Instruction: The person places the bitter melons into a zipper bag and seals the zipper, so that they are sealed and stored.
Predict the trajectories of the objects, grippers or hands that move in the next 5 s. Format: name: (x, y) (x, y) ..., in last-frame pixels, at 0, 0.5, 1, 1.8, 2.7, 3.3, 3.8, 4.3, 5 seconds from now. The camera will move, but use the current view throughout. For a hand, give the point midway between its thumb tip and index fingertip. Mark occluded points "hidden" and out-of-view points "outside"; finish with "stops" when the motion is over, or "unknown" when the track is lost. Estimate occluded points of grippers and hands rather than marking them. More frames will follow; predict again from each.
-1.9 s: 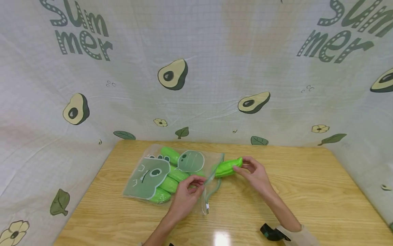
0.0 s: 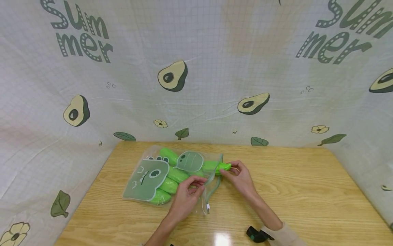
green bitter melon: (213, 167) (210, 167) (207, 167) (205, 167) (202, 168) stops
left hand: (207, 187) (207, 188) (208, 188) (210, 189) (210, 190) (211, 189) (213, 191) (215, 195) (207, 206)
right hand: (226, 169) (222, 173) (219, 175) (216, 176) (212, 178) (216, 178) (221, 177) (229, 181) (236, 190)

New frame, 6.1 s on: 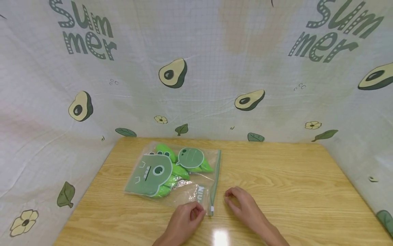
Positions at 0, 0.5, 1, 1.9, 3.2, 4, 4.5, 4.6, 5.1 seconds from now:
left hand: (206, 217) (208, 224) (213, 220) (216, 215) stops
right hand: (226, 202) (216, 209) (213, 211) (215, 206) (218, 195) (218, 188) (219, 183) (219, 182) (219, 178)

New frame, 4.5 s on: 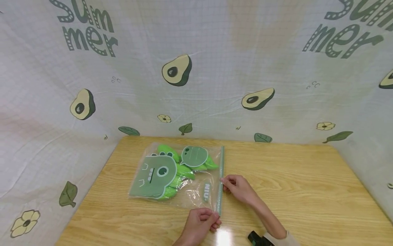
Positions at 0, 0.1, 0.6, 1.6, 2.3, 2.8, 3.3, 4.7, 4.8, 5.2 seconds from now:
right hand: (224, 186) (224, 185) (224, 180) (224, 173) (224, 168) (224, 164) (224, 160) (224, 150) stops

